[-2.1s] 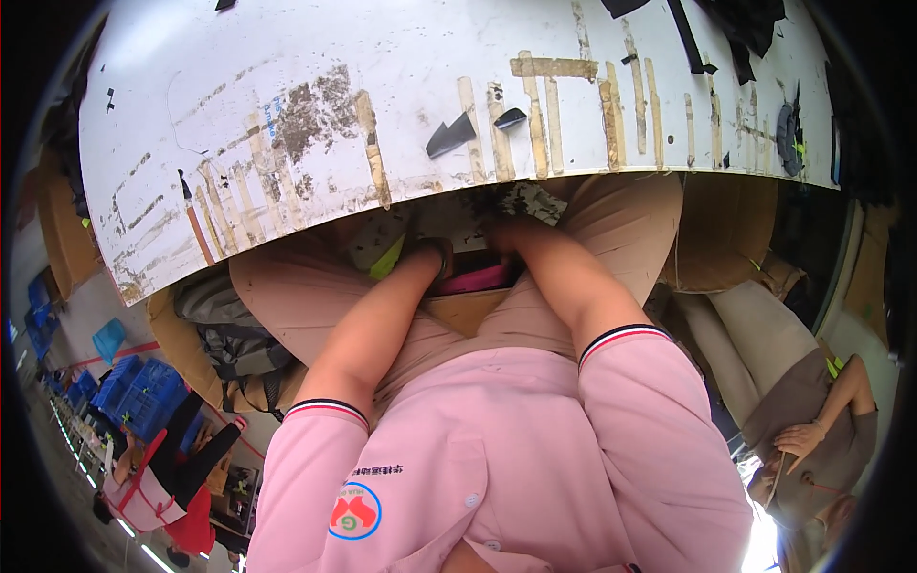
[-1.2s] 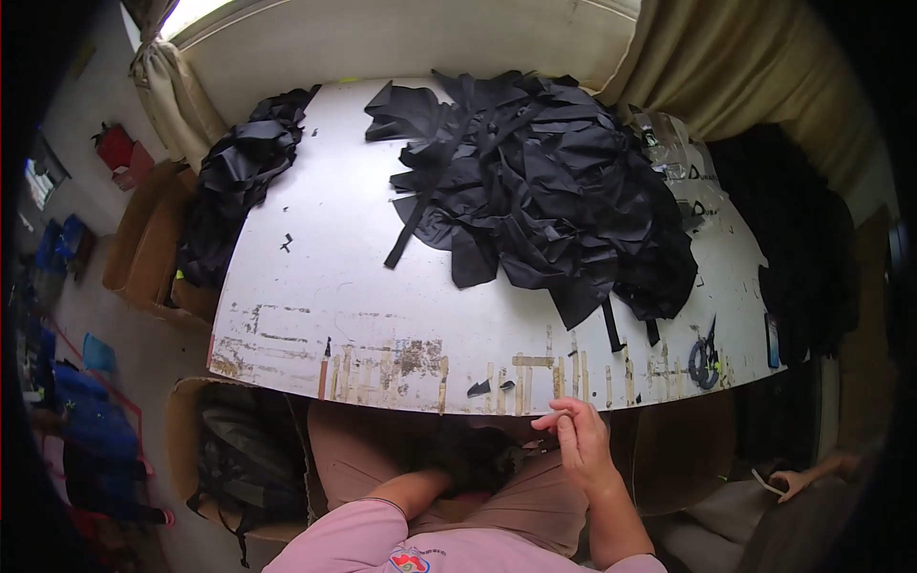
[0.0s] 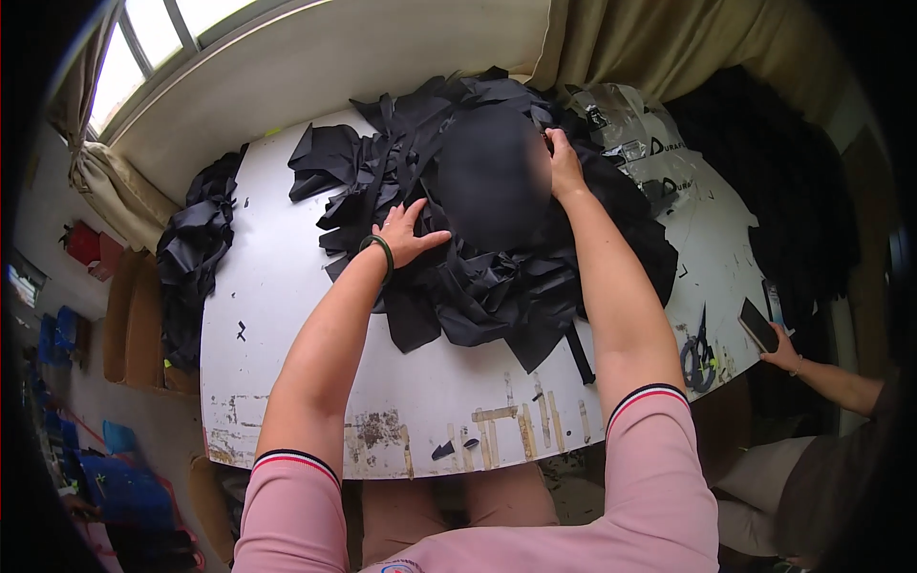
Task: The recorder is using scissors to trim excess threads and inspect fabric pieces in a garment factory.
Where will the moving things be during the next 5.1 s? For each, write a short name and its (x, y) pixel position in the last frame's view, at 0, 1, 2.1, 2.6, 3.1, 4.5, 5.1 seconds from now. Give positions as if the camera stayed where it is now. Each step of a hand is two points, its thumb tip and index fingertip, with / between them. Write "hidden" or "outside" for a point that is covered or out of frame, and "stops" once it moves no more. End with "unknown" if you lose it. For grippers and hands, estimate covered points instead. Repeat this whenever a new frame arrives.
small thread snips: hidden (506, 231) (497, 386) (513, 413) (561, 415) (452, 509) (475, 520)
black fabric piece with strap: hidden hidden (481, 425) (483, 430) (510, 441) (392, 529) (408, 539)
large heap of black fabric pieces: (480, 215) (431, 303) (400, 238) (416, 238) (448, 272) stops
left hand: (447, 240)/(421, 200) (401, 452)/(365, 428) (416, 314)/(410, 290) (364, 190)/(339, 180) (398, 265)/(394, 279) (332, 503)/(359, 480) (372, 539)/(349, 521)
right hand: (533, 143)/(542, 137) (518, 247)/(517, 241) (493, 392)/(498, 374) (501, 401)/(515, 393) (536, 400)/(551, 402) (422, 521)/(434, 519) (434, 532)/(444, 528)

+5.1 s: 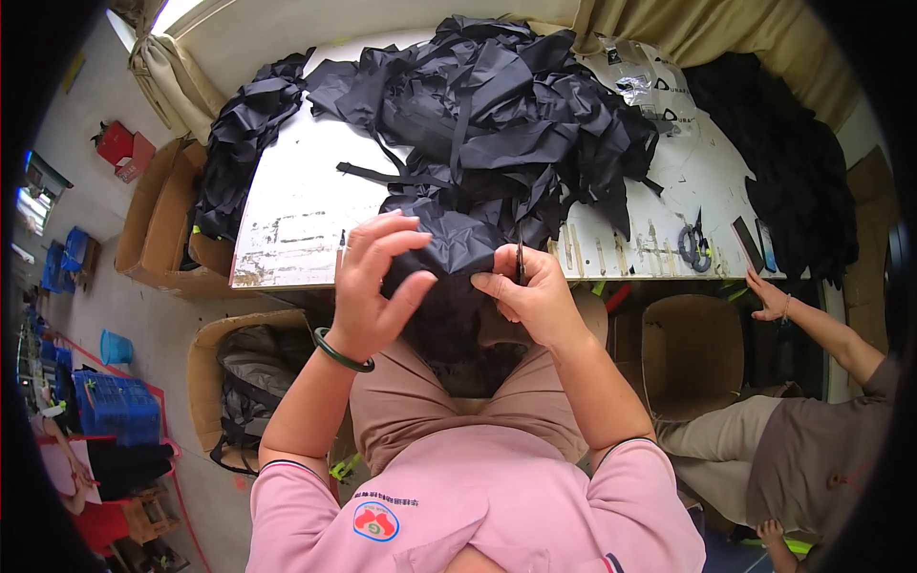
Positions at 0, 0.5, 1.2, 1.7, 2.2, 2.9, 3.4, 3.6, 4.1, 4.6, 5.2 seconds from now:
small thread snips: (520, 264) (566, 295) (515, 333) (531, 305) (539, 297) (523, 302) (491, 335) (492, 343) (494, 341) stops
black fabric piece with strap: (456, 279) (476, 332) (483, 373) (488, 344) (492, 352) (481, 344) (479, 319) (483, 320) (483, 324) (486, 323) (490, 326)
left hand: (422, 269)/(408, 239) (469, 323)/(457, 310) (503, 337)/(521, 319) (489, 341)/(488, 325) (476, 335)/(481, 327) (471, 337)/(466, 333) (467, 333)/(463, 326) (471, 339)/(469, 331) (475, 342)/(474, 334) (482, 347)/(478, 338) (481, 353)/(483, 345)
right hand: (480, 279)/(489, 279) (517, 293)/(527, 266) (479, 365)/(485, 343) (495, 323)/(507, 304) (499, 317)/(492, 310) (499, 322)/(510, 306) (489, 355)/(493, 367) (483, 357)/(493, 362) (482, 357)/(503, 349) stops

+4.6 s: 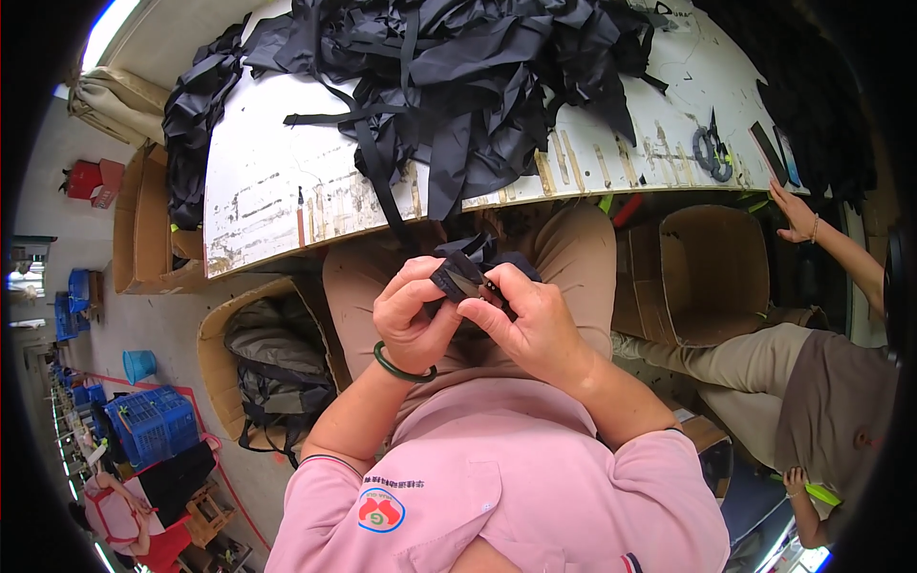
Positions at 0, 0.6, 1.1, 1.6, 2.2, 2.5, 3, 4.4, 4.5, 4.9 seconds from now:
small thread snips: (480, 289) (485, 289) (511, 294) (509, 302) (510, 302) (514, 303) (513, 329) (509, 331) (516, 311) (509, 303)
black fabric piece with strap: (466, 266) (472, 269) (483, 321) (486, 340) (485, 340) (483, 348) (450, 378) (450, 384) (471, 363) (483, 331)
left hand: (466, 296)/(456, 287) (466, 302)/(465, 294) (459, 311)/(460, 304) (469, 325)/(468, 316) (469, 329)/(469, 321) (468, 334)/(468, 327) (449, 354)/(454, 350) (467, 360)/(477, 354) (473, 344)/(479, 338) (477, 310)/(477, 302)
right hand: (465, 310)/(491, 297) (471, 309)/(495, 298) (500, 317)/(523, 307) (500, 331)/(532, 308) (501, 328)/(532, 313) (508, 325)/(531, 312) (509, 359)/(534, 337) (505, 358)/(531, 330) (507, 344)/(532, 318) (499, 335)/(529, 306)

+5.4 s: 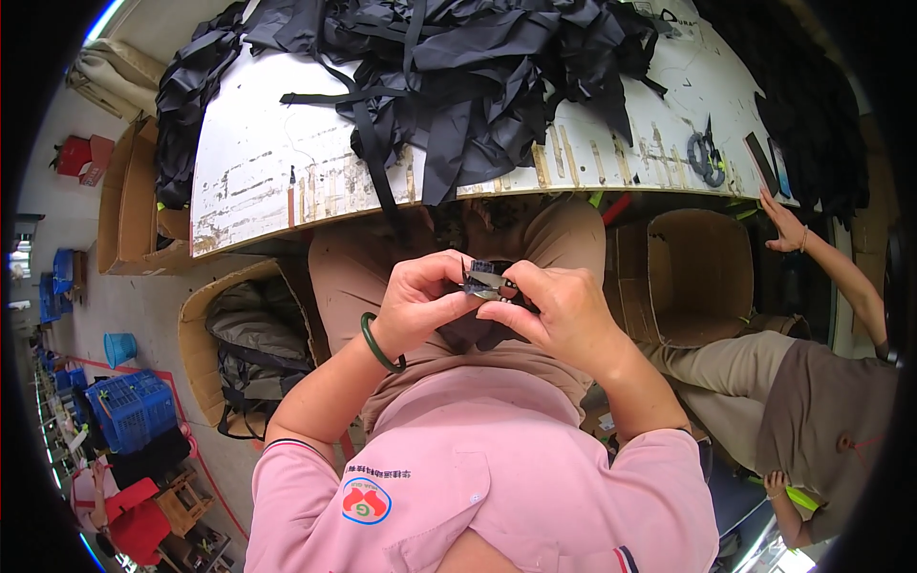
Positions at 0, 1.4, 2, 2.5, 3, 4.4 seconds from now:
small thread snips: (499, 288) (766, 282) (727, 266) (730, 260) hidden (510, 196)
black fabric piece with strap: (474, 322) (712, 277) (676, 268) (691, 252) hidden hidden
black fabric piece with strap: hidden hidden hidden (127, 161) (386, 341) (438, 233)
left hand: (473, 298)/(478, 290) (499, 122)/(490, 117) (489, 138)/(488, 133) (94, 106)/(92, 102) (330, 188)/(318, 229) (383, 239)/(404, 209)
right hand: (487, 315)/(519, 296) (764, 284)/(770, 291) (727, 269)/(731, 276) (728, 263)/(737, 265) (610, 199)/(600, 180) (471, 209)/(492, 211)

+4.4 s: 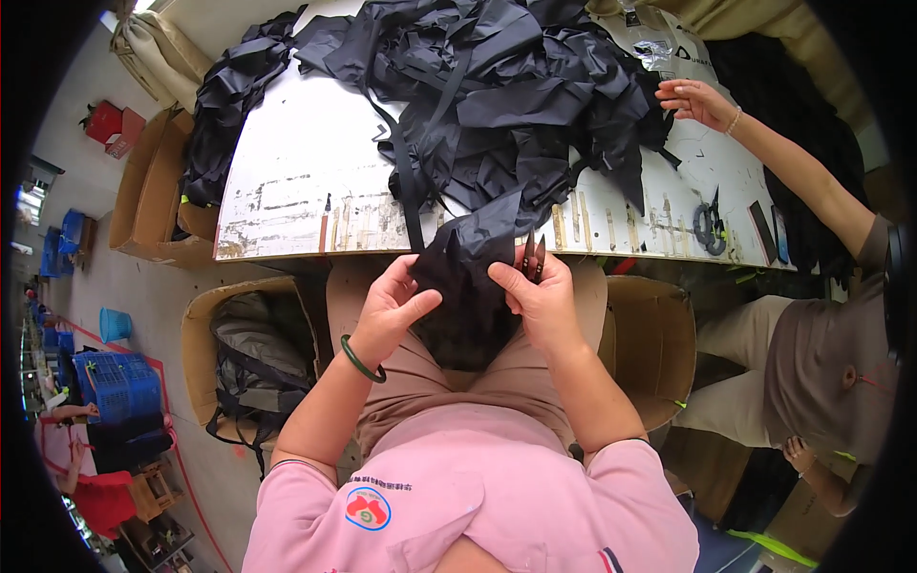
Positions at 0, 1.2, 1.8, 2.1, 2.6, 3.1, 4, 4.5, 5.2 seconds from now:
small thread snips: (533, 259) (526, 310) (547, 313) (538, 286) (526, 289) (508, 291) (493, 331) (492, 328) (499, 330)
black fabric piece with strap: (466, 284) (466, 328) (489, 358) (488, 325) (486, 334) (485, 348) (473, 300) (476, 302) (477, 307)
left hand: (416, 282)/(436, 257) (454, 329)/(455, 314) (464, 318)/(485, 277) (488, 333)/(484, 303) (472, 317)/(471, 305) (477, 339)/(464, 332) (467, 315)/(456, 311) (471, 320)/(460, 317) (476, 332)/(467, 330)
right hand: (498, 266)/(515, 270) (505, 324)/(507, 307) (503, 327)/(512, 316) (503, 302)/(511, 292) (499, 302)/(497, 295) (486, 315)/(476, 313) (471, 350)/(491, 352) (470, 348)/(496, 341) (478, 345)/(496, 340)

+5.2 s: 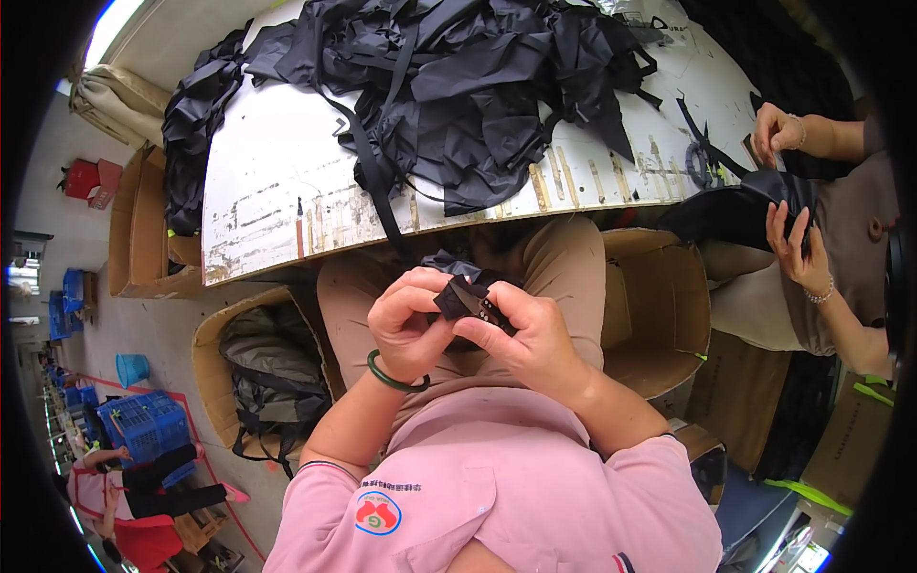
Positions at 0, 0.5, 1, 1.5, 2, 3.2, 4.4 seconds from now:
small thread snips: (483, 307) (496, 305) (497, 322) (504, 325) (507, 328) (512, 352) (517, 321)
black fabric piece with strap: (456, 286) (466, 336) (469, 354) (468, 358) (465, 367) (439, 396) (489, 340)
left hand: (460, 313)/(448, 312) (447, 329)/(438, 316) (456, 341)/(447, 325) (458, 346)/(458, 334) (458, 353)/(462, 339) (457, 379)/(470, 369) (481, 323)/(484, 309)
right hand: (462, 327)/(483, 318) (484, 333)/(501, 333) (482, 351)/(506, 331) (489, 350)/(510, 334) (493, 352)/(518, 334) (512, 380)/(526, 353) (501, 350)/(529, 324)

